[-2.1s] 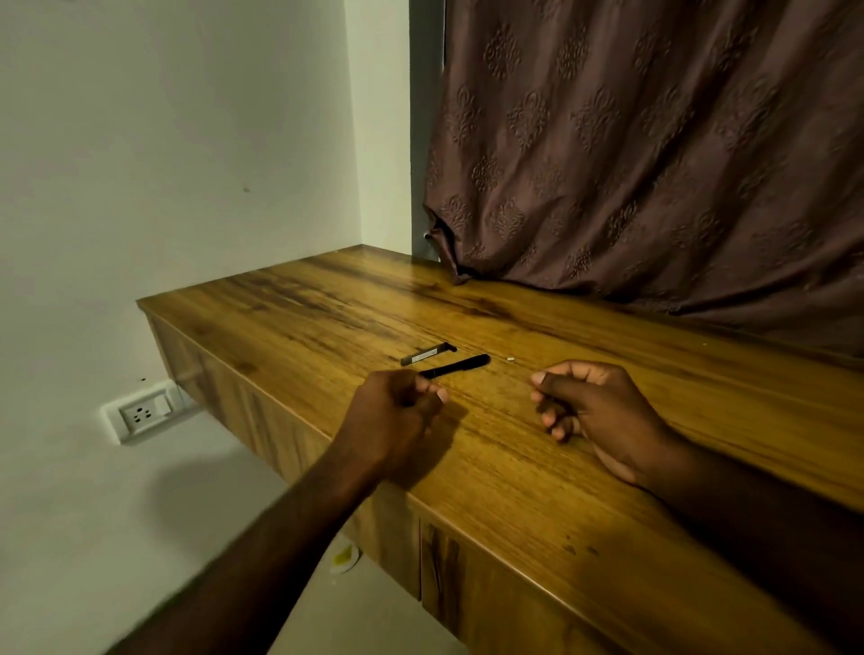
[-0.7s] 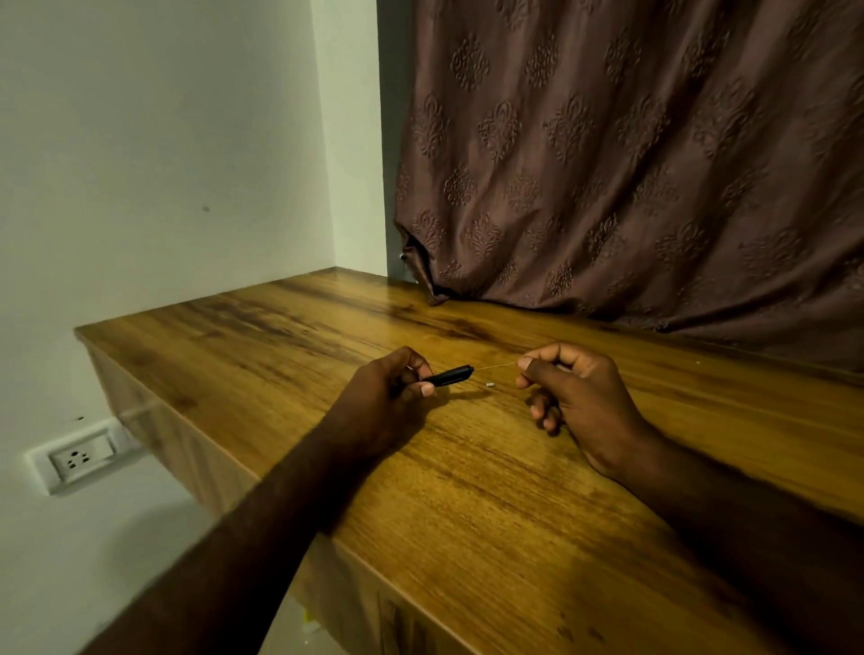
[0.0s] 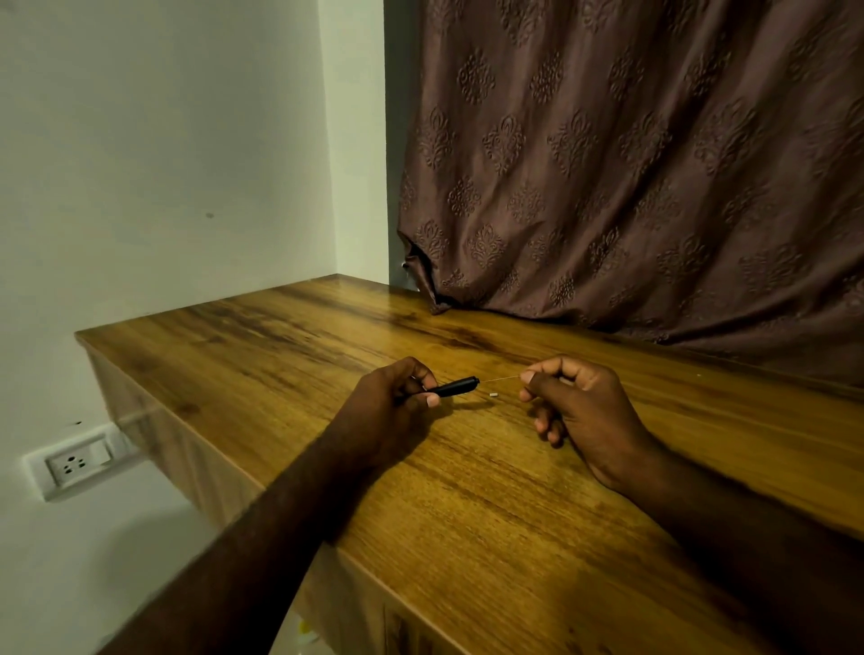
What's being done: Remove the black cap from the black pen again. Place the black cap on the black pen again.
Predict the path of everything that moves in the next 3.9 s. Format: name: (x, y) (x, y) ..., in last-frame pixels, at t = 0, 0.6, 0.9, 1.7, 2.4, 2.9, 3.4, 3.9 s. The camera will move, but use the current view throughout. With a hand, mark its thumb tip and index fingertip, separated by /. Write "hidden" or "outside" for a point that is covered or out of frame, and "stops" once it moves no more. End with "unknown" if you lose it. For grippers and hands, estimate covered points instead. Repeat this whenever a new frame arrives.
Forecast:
black pen: (440, 392) (439, 392) (438, 392) (446, 395) (449, 388) (394, 346) (415, 367) (429, 383)
tiny white eraser plug: (493, 394) (493, 394) (493, 394) (493, 394) (493, 394) (493, 394) (488, 382) (484, 369)
left hand: (437, 398)/(437, 393) (435, 401)/(434, 392) (435, 400)/(434, 393) (444, 401)/(443, 398) (443, 399)/(449, 398) (382, 354)/(391, 344) (399, 371)/(410, 368) (419, 391)/(430, 402)
right hand: (524, 374)/(524, 378) (527, 372)/(525, 377) (527, 372)/(524, 378) (514, 380)/(508, 384) (496, 398)/(484, 353) (500, 377)/(512, 397) (486, 392)/(487, 398) (486, 371)/(480, 363)

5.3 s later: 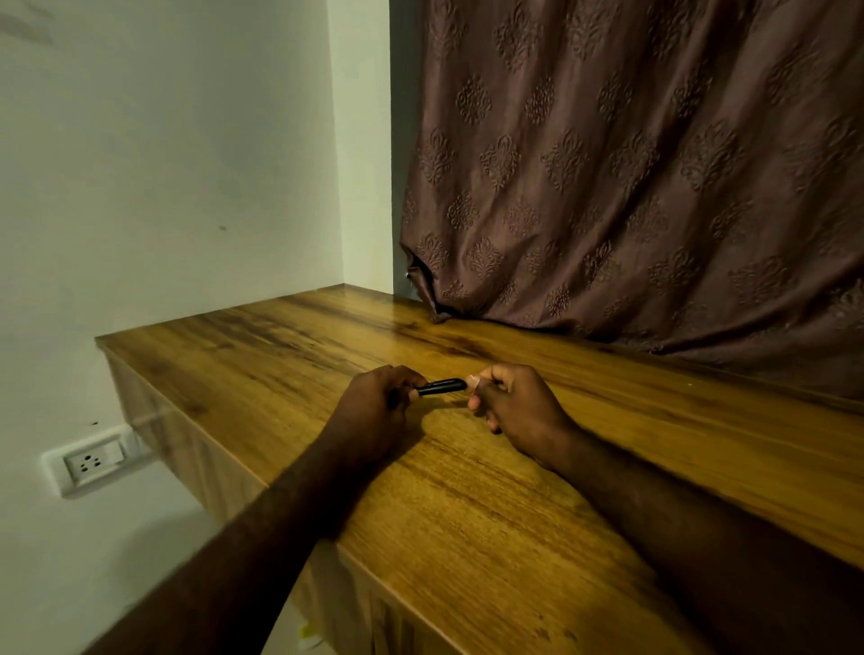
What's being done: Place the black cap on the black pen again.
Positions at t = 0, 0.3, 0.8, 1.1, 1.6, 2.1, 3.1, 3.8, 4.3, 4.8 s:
black pen: (428, 389) (427, 388) (428, 388) (426, 384) (383, 352) (402, 360) (429, 389) (435, 394) (439, 383) (446, 379)
small black cap: (423, 388) (423, 388) (423, 388) (423, 388) (423, 388) (440, 384) (476, 374) (472, 383) (473, 367) (485, 352)
tiny white eraser plug: (468, 382) (467, 380) (468, 379) (466, 374) (404, 323) (427, 335) (466, 374) hidden hidden hidden
left hand: (410, 392)/(424, 383) (409, 388)/(422, 385) (414, 391)/(429, 388) (410, 387)/(423, 384) (369, 361)/(379, 353) (387, 370)/(398, 367) (413, 394)/(426, 390) (419, 397)/(429, 395) (415, 397)/(431, 383) (421, 398)/(428, 405)
right hand: (471, 375)/(467, 389) (474, 375)/(470, 379) (472, 371)/(467, 382) (476, 362)/(466, 379) (420, 385)/(414, 363) (440, 390)/(429, 392) (484, 373)/(479, 367) (474, 376)/(468, 380) (456, 378)/(458, 382) (478, 350)/(471, 353)

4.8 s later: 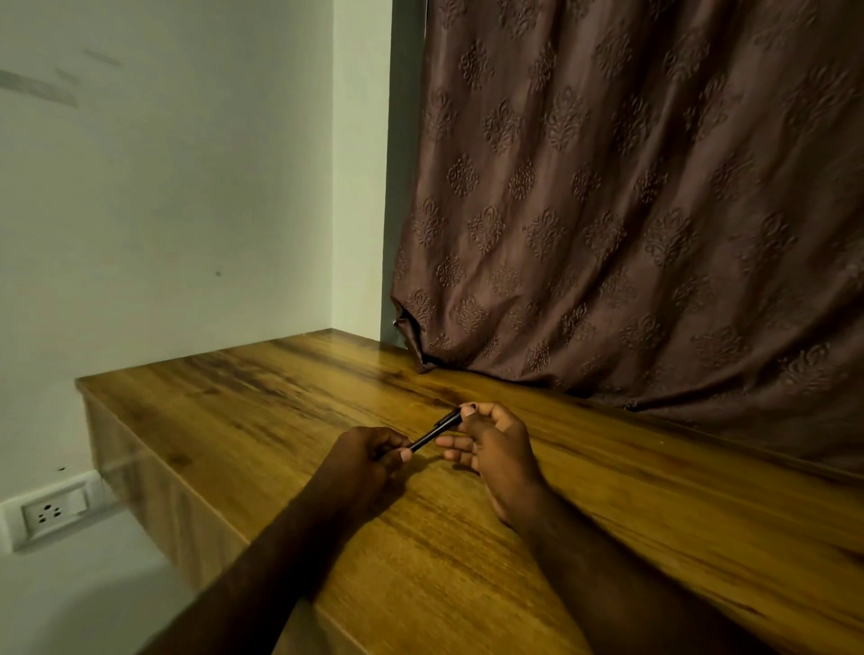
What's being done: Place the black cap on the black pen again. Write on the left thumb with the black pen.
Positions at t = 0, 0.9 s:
small black cap: (470, 408) (487, 393)
right hand: (463, 407)/(456, 408) (470, 394)/(457, 391)

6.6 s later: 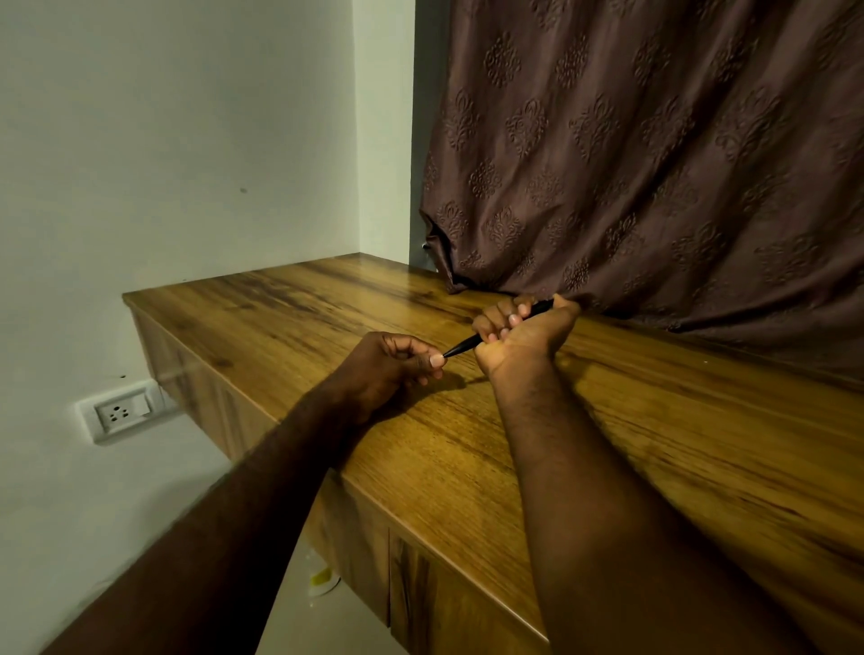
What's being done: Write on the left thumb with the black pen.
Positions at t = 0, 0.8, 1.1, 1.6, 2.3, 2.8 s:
black pen: (497, 330) (454, 338) (450, 349) (434, 367) (423, 370) (423, 370)
small black cap: (548, 304) (507, 329) (493, 337) hidden hidden hidden
left hand: (441, 361)/(443, 363) (406, 338)/(409, 340) (410, 363)/(408, 366) (392, 357)/(391, 363) (401, 374)/(408, 353) (396, 362)/(394, 335)
right hand: (553, 294)/(523, 309) (493, 325)/(484, 319) (475, 334)/(468, 336) (464, 351)/(446, 338) (440, 359)/(432, 338) (442, 338)/(431, 328)

